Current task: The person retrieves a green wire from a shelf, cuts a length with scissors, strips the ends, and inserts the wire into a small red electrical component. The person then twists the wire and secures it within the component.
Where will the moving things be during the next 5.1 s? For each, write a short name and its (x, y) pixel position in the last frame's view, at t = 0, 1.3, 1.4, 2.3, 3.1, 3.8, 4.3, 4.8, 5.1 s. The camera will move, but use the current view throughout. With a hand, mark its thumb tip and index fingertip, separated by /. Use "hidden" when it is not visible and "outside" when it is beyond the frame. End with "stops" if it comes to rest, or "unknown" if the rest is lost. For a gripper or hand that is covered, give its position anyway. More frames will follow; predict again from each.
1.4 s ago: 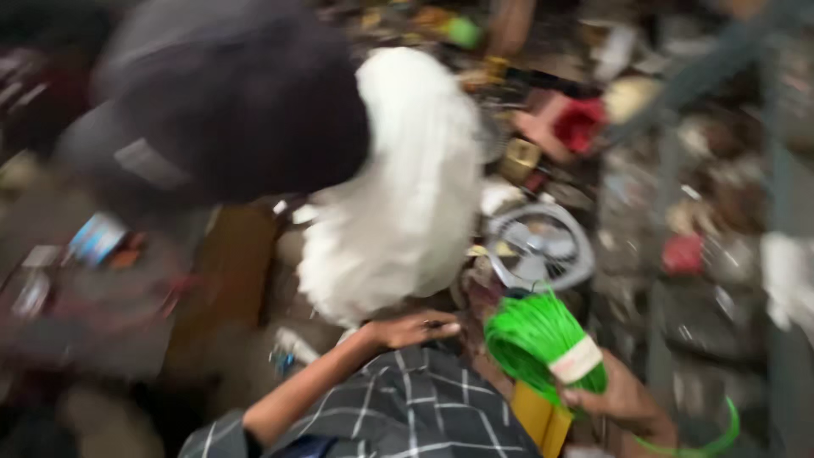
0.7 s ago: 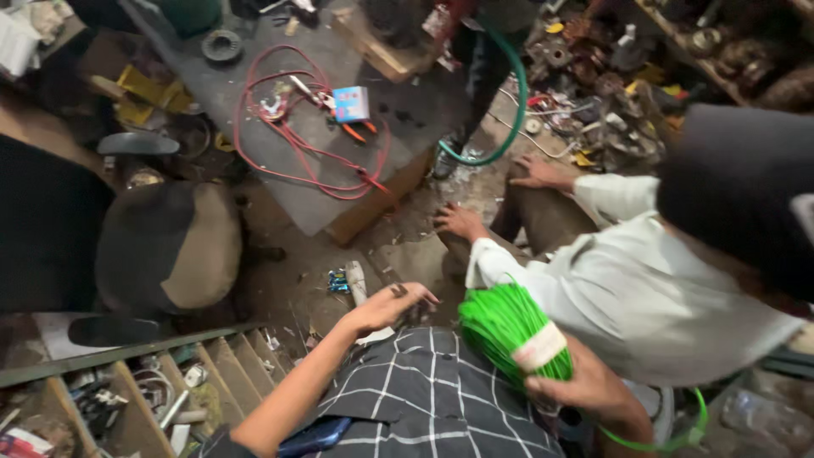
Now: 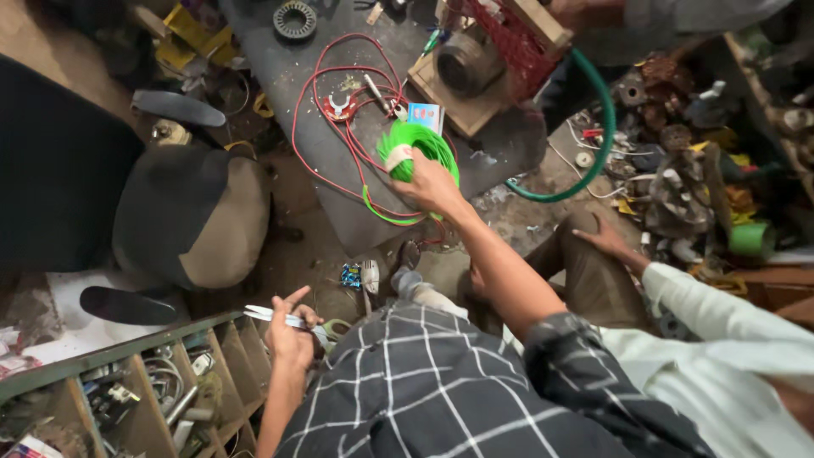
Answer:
green wire coil: (417, 153) (382, 150) (382, 149) (373, 155) (366, 152) (373, 161) stops
green-handled scissors: (299, 323) (314, 127) stops
left hand: (274, 295)/(307, 288) (376, 182)/(392, 169) (372, 179)/(391, 165) (360, 184)/(377, 174) (359, 185)/(372, 173) (368, 188)/(372, 186) (368, 184)/(381, 181) (365, 185)/(374, 184) (344, 193)/(371, 181)
right hand: (389, 185)/(409, 159) (417, 187)/(420, 187) (416, 191)/(420, 191) (409, 196)/(414, 192) (383, 151)/(385, 144) (385, 166)/(379, 152) (385, 142)/(387, 125) (424, 135)/(429, 128) (405, 147)/(410, 134)

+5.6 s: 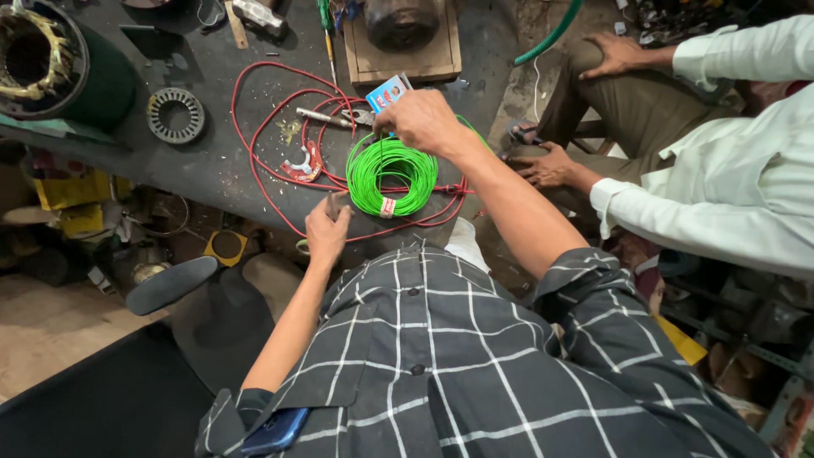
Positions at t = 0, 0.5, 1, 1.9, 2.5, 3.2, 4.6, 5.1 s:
green wire coil: (390, 177) (390, 179) (380, 183) (372, 189) (374, 188) stops
green-handled scissors: (328, 216) (337, 218) (342, 217) (329, 226) stops
left hand: (349, 204)/(345, 190) (362, 204)/(347, 187) (376, 202)/(331, 187) (361, 212)/(320, 194) (360, 211)/(329, 196) (362, 217)/(331, 198) (355, 223)/(327, 206) (354, 221)/(326, 205)
right hand: (392, 130)/(380, 130) (385, 169)/(377, 160) (388, 161)/(374, 163) (360, 162)/(350, 170) (350, 161)/(347, 168) (354, 180)/(349, 184) (356, 189)/(345, 184) (360, 166)/(350, 163)

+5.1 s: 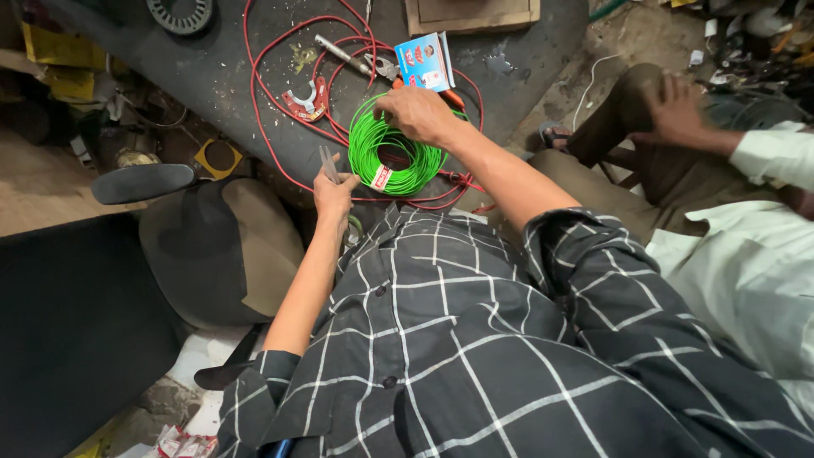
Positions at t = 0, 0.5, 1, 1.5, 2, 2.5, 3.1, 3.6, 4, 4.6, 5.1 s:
green-handled scissors: (333, 178) (333, 179) (332, 179) (316, 211) (340, 249) (328, 234) (246, 215) (234, 177) (216, 170) (219, 166) (222, 161)
left hand: (361, 175)/(337, 149) (359, 170)/(336, 142) (352, 175)/(340, 160) (334, 195)/(337, 193) (369, 248)/(380, 240) (343, 213)/(349, 209) (263, 211)/(283, 209) (261, 165)/(274, 167) (245, 164)/(259, 165) (250, 163)/(263, 164) (251, 159)/(266, 159)
right hand: (383, 122)/(374, 116) (376, 139)/(373, 131) (396, 138)/(382, 122) (421, 106)/(413, 100) (420, 110)/(412, 99) (382, 243)/(383, 239) (397, 229)/(396, 226) (372, 186)/(370, 187) (379, 172)/(377, 170) (381, 171)/(378, 169) (350, 193)/(343, 195)

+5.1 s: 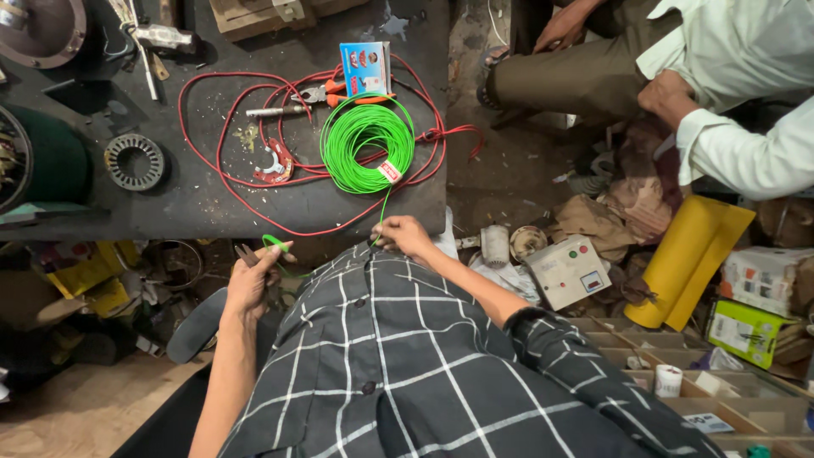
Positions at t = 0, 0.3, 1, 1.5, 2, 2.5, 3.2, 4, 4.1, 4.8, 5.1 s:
green-handled scissors: (257, 268) (253, 263) (264, 257) (269, 249) (227, 286) (231, 302) (265, 314) (282, 348) (281, 337) (336, 257) (337, 255)
left hand: (276, 251)/(288, 243) (271, 244)/(285, 243) (274, 218)/(291, 229) (297, 228)/(297, 238) (246, 265)/(243, 242) (245, 279)/(238, 261) (274, 289)/(267, 278) (279, 316)/(256, 310) (286, 303)/(262, 295) (340, 226)/(346, 225) (334, 222)/(342, 218)
right hand: (370, 221)/(366, 228) (375, 201)/(373, 204) (377, 229)/(379, 231) (323, 195)/(319, 181) (312, 246)/(314, 239) (321, 227)/(318, 229) (344, 231)/(340, 228) (345, 234)/(338, 233) (345, 232)/(337, 231) (352, 220)/(350, 216) (372, 287)/(352, 272)

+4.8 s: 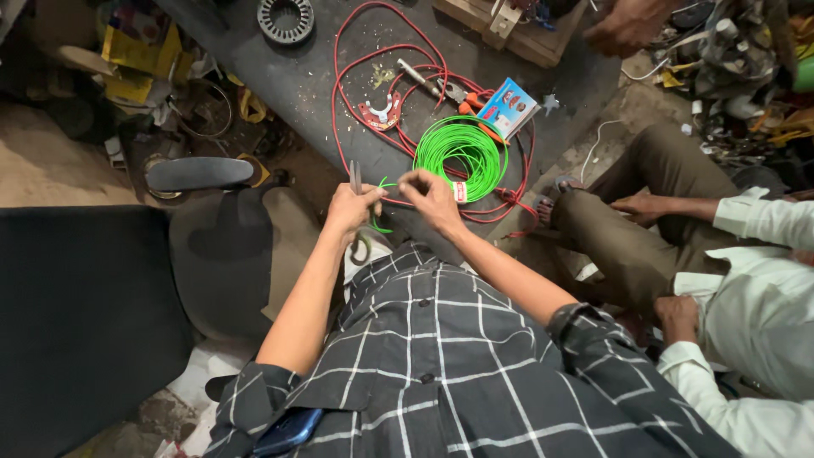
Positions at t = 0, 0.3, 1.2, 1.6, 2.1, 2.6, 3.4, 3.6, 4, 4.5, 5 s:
green-handled scissors: (357, 210) (361, 209) (418, 229) (449, 222) (446, 243) (424, 217) (417, 224) (416, 225) (416, 221) stops
left hand: (383, 190)/(386, 194) (382, 183)/(390, 186) (381, 173)/(377, 171) (376, 176)/(377, 184) (374, 177)/(374, 182) (372, 186)/(372, 190) (366, 205)/(366, 210) (368, 210)/(368, 215) (374, 220)/(376, 226) stops
right hand: (397, 193)/(396, 189) (368, 255)/(358, 232) (426, 266)/(413, 238) (444, 256)/(439, 229) (455, 268)/(434, 251) (421, 235)/(408, 226) (417, 248)/(409, 233) (418, 249)/(409, 233) (409, 240)/(407, 230) (412, 237)/(408, 224) (407, 230)/(400, 222)

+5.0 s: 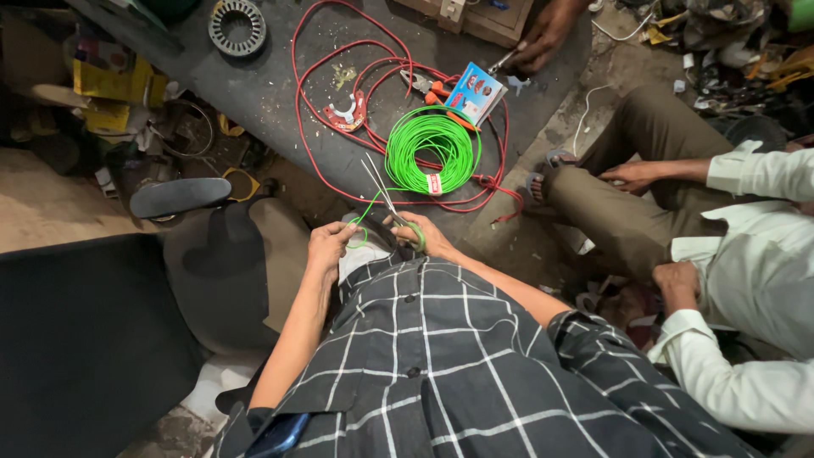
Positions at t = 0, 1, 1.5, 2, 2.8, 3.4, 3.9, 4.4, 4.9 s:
green-handled scissors: (394, 212) (400, 192) (352, 165) (361, 152) (396, 101) (376, 98) (368, 64) (352, 139) (337, 104)
short green wire piece: hidden (360, 213) (318, 145) (320, 132) (357, 139) (352, 115) (330, 93) (321, 54) (328, 63)
left hand: (358, 222)/(362, 228) (351, 214)/(357, 222) (332, 187)/(329, 185) (321, 165)/(319, 164) (351, 136)/(356, 144) (349, 122)/(354, 121) (327, 103)/(328, 105) (313, 55)/(327, 64) (327, 52)/(325, 64)
right hand: (386, 229)/(380, 221) (381, 202)/(382, 171) (336, 181)/(340, 147) (339, 164)/(359, 132) (362, 129)/(382, 93) (351, 117)/(374, 84) (332, 86)/(365, 51) (322, 131)/(364, 104) (320, 118)/(350, 86)

